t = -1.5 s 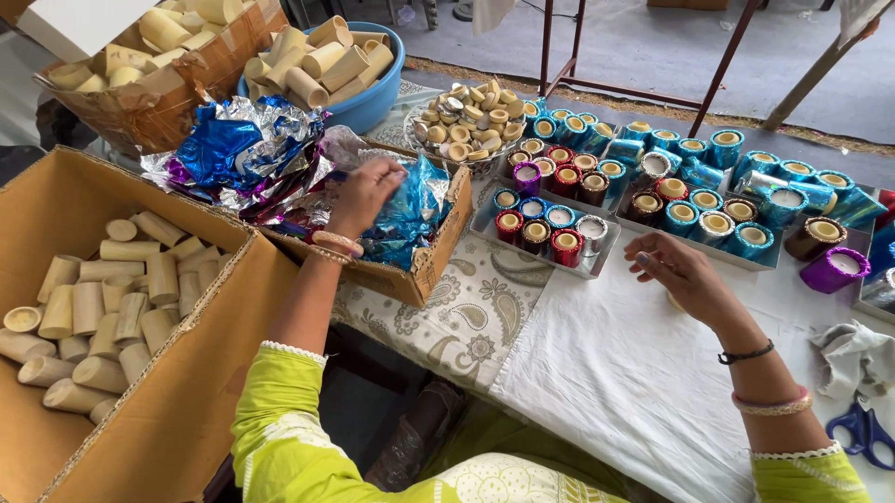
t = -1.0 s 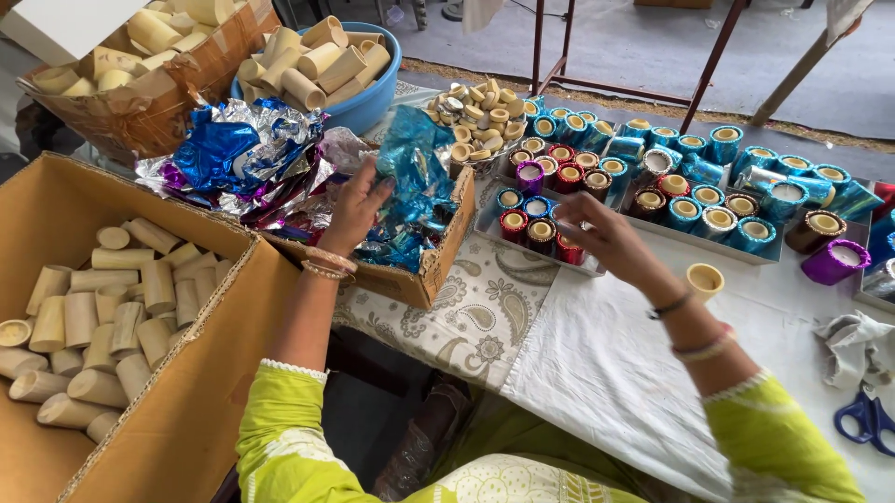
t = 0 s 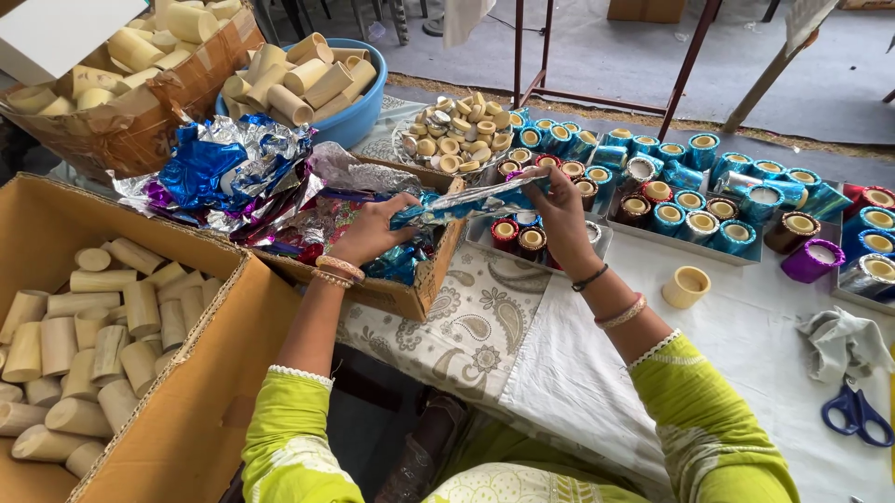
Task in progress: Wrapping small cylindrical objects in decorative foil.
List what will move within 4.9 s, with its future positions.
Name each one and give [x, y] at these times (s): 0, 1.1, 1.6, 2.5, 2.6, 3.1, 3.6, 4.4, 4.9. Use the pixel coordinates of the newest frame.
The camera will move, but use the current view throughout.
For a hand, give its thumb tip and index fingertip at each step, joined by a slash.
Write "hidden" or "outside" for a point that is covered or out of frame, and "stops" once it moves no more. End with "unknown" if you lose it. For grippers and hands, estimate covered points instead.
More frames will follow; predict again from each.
blue foil sheet: [468, 201] [572, 218] [643, 253] [736, 269] [735, 268] [723, 270] [723, 265] [736, 279] [727, 290]
narrow blue and silver foil strip: hidden hidden hidden [775, 340] [772, 335] [785, 311] hidden hidden [878, 483]
left hand: [420, 234]/[417, 204] [415, 250]/[415, 251] [523, 226]/[523, 211] [699, 306]/[735, 241] [699, 309]/[731, 238] [705, 284]/[724, 240] [687, 259]/[713, 242] [699, 331]/[737, 258] [695, 335]/[731, 259]
right hand: [524, 185]/[521, 178] [618, 189]/[619, 179] [688, 226]/[694, 210] [785, 316]/[784, 310] [796, 315]/[797, 310] [773, 304]/[768, 289] [714, 324]/[720, 316] [712, 345]/[718, 333] [688, 369]/[692, 353]

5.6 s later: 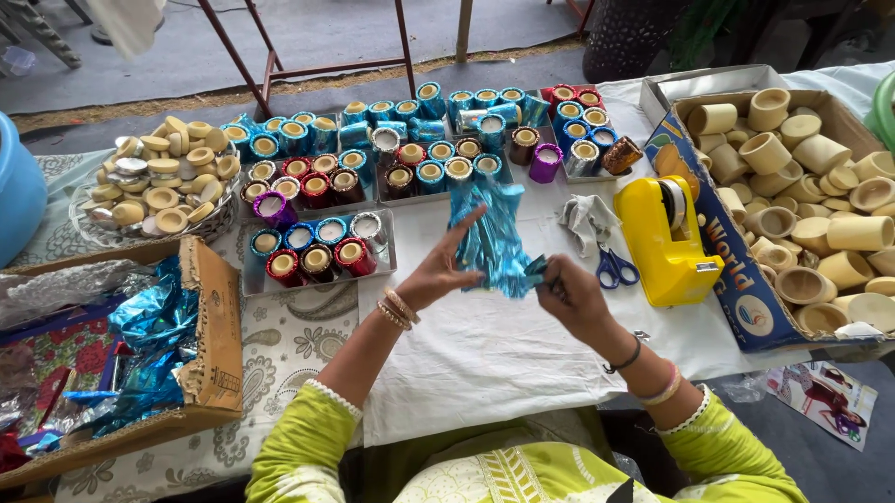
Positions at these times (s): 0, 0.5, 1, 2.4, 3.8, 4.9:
blue foil sheet: [492, 235] [483, 290] [464, 303] [457, 293] stops
small blue foil scrap: [536, 265] [478, 251] hidden hidden hidden hidden
left hand: [485, 282]/[480, 206] [470, 295]/[461, 250] [432, 286]/[435, 279] [167, 346]/[178, 343] [200, 352]/[196, 348] [183, 367]/[195, 366]
right hand: [537, 294]/[548, 286] [484, 267]/[481, 237] [475, 281]/[462, 259] [485, 270]/[484, 260] [478, 285]/[477, 275] [481, 288]/[479, 276]

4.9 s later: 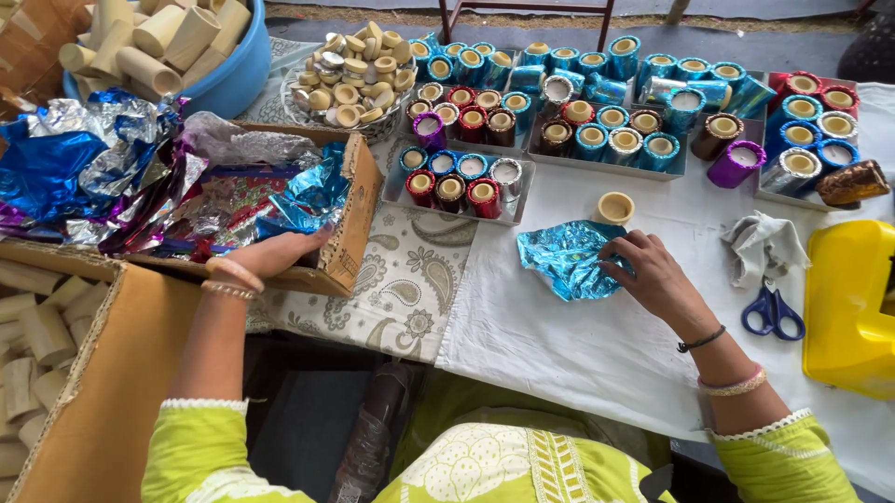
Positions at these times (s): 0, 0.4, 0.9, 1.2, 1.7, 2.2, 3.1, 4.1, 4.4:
blue foil sheet: [572, 260] [572, 260] [572, 260] [572, 260] [572, 260] [590, 263] [591, 258] [586, 276] [586, 271]
left hand: [322, 241]/[330, 244] [319, 242]/[311, 250] [314, 248]/[315, 247] [302, 245]/[294, 253] [510, 214]/[497, 206] [581, 266]/[577, 247] [602, 226]/[603, 204] [604, 230]/[608, 230] [606, 225]/[610, 222]
right hand: [601, 268]/[603, 255] [607, 269]/[610, 252] [606, 277]/[616, 246] [608, 280]/[614, 247] [629, 252]/[624, 238] [623, 258]/[630, 240] [636, 241]/[643, 218] [634, 239]/[632, 232] [639, 228]/[636, 224]

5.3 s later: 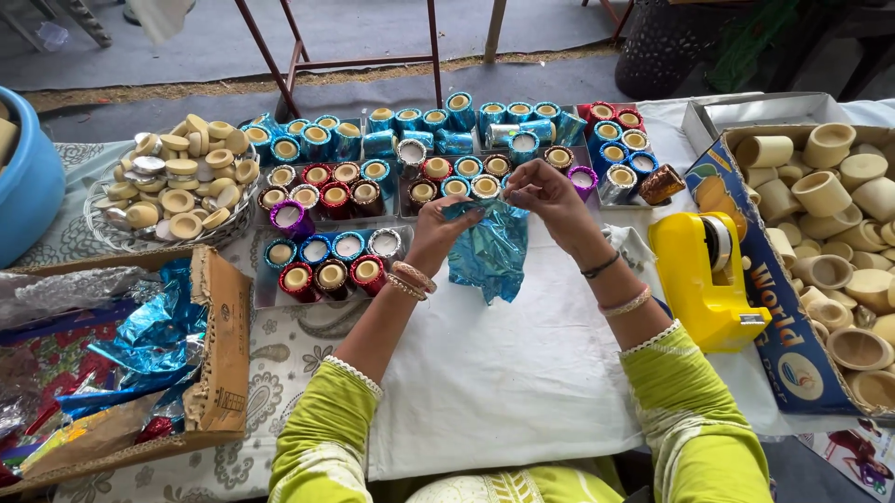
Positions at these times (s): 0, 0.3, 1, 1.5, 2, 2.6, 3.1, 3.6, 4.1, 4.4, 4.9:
blue foil sheet: [488, 249] [485, 252] [484, 270] [499, 278] [499, 271] [490, 260] [491, 263] [491, 258] stops
left hand: [482, 214]/[483, 210] [480, 214]/[480, 207] [490, 215]/[488, 206] [491, 223]/[490, 220] [482, 222]/[475, 183] [480, 215]/[470, 185] [482, 217]/[468, 188] [478, 211]/[475, 190] [488, 214]/[488, 199] stops
right hand: [513, 197]/[513, 180] [506, 207]/[506, 185] [496, 222]/[500, 200] [501, 217]/[504, 202] [504, 211]/[507, 193] [498, 210]/[499, 207] [508, 221]/[506, 221] [505, 207]/[500, 194] [512, 195]/[507, 186] [494, 217]/[499, 196] [498, 215]/[507, 199]

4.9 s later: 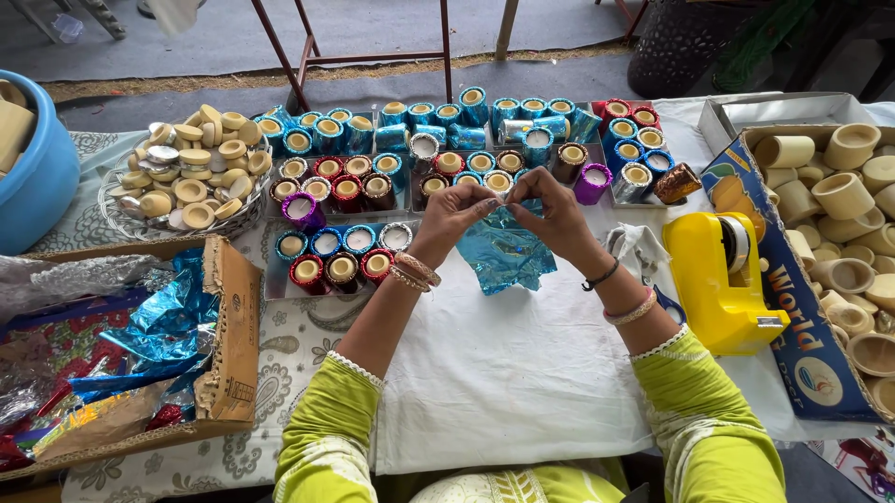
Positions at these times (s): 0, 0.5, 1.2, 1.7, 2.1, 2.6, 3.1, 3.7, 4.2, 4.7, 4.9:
blue foil sheet: [505, 251] [500, 257] [508, 240] [486, 269] [485, 277] [488, 278] [497, 292] [498, 294] [497, 292] [498, 274] [498, 265]
blue-handled scissors: [668, 305] [668, 305] [668, 305] [654, 297] [659, 327] [658, 335] [574, 293] [564, 293] [567, 287] [643, 307] [671, 312]
left hand: [492, 204]/[496, 198] [492, 202]/[491, 205] [502, 207]/[500, 194] [513, 220]/[514, 213] [517, 237]/[516, 227] [524, 244]/[526, 235] [533, 266]/[540, 255] [532, 267]/[540, 254] [535, 267]/[543, 256] [531, 244]/[537, 236] [525, 226]/[525, 220]
right hand: [509, 210]/[518, 194] [502, 224]/[509, 210] [523, 195]/[539, 185] [660, 306]/[666, 296] [657, 343]/[668, 301] [651, 368]/[653, 316] [560, 331]/[571, 286] [555, 330]/[562, 281] [560, 314]/[567, 276] [632, 317]/[643, 283] [652, 325]/[667, 295]

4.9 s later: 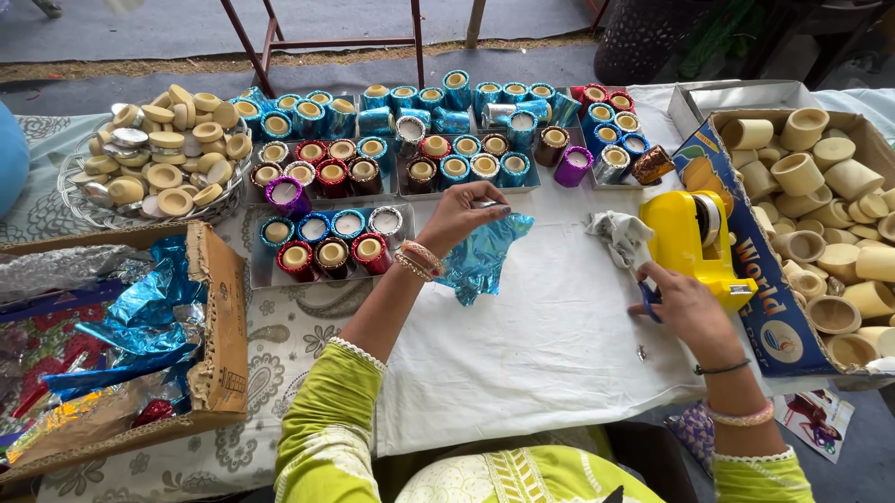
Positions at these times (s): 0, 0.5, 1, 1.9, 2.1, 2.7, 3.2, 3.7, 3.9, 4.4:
blue foil sheet: [482, 256] [502, 252] [506, 256] [475, 196] [477, 187] [500, 177] [528, 166] [516, 171] [518, 172] [509, 174]
blue-handled scissors: [646, 293] [655, 299] [664, 304] stops
left hand: [508, 217]/[507, 211] [505, 201]/[508, 198] [503, 212]/[497, 213] [528, 234]/[531, 219] [525, 234]/[526, 228] [524, 248]/[533, 243] [517, 307]/[516, 304] [263, 414]/[273, 408] [258, 422]/[261, 420] [513, 271]/[527, 237]
right hand: [629, 307]/[642, 278] [538, 220]/[539, 197] [523, 203]/[524, 204] [525, 217]/[529, 189] [525, 214]/[532, 189] [536, 202]/[549, 179] [554, 189]/[569, 169] [548, 188]/[558, 174] [548, 188]/[557, 173] [540, 190]/[546, 179]

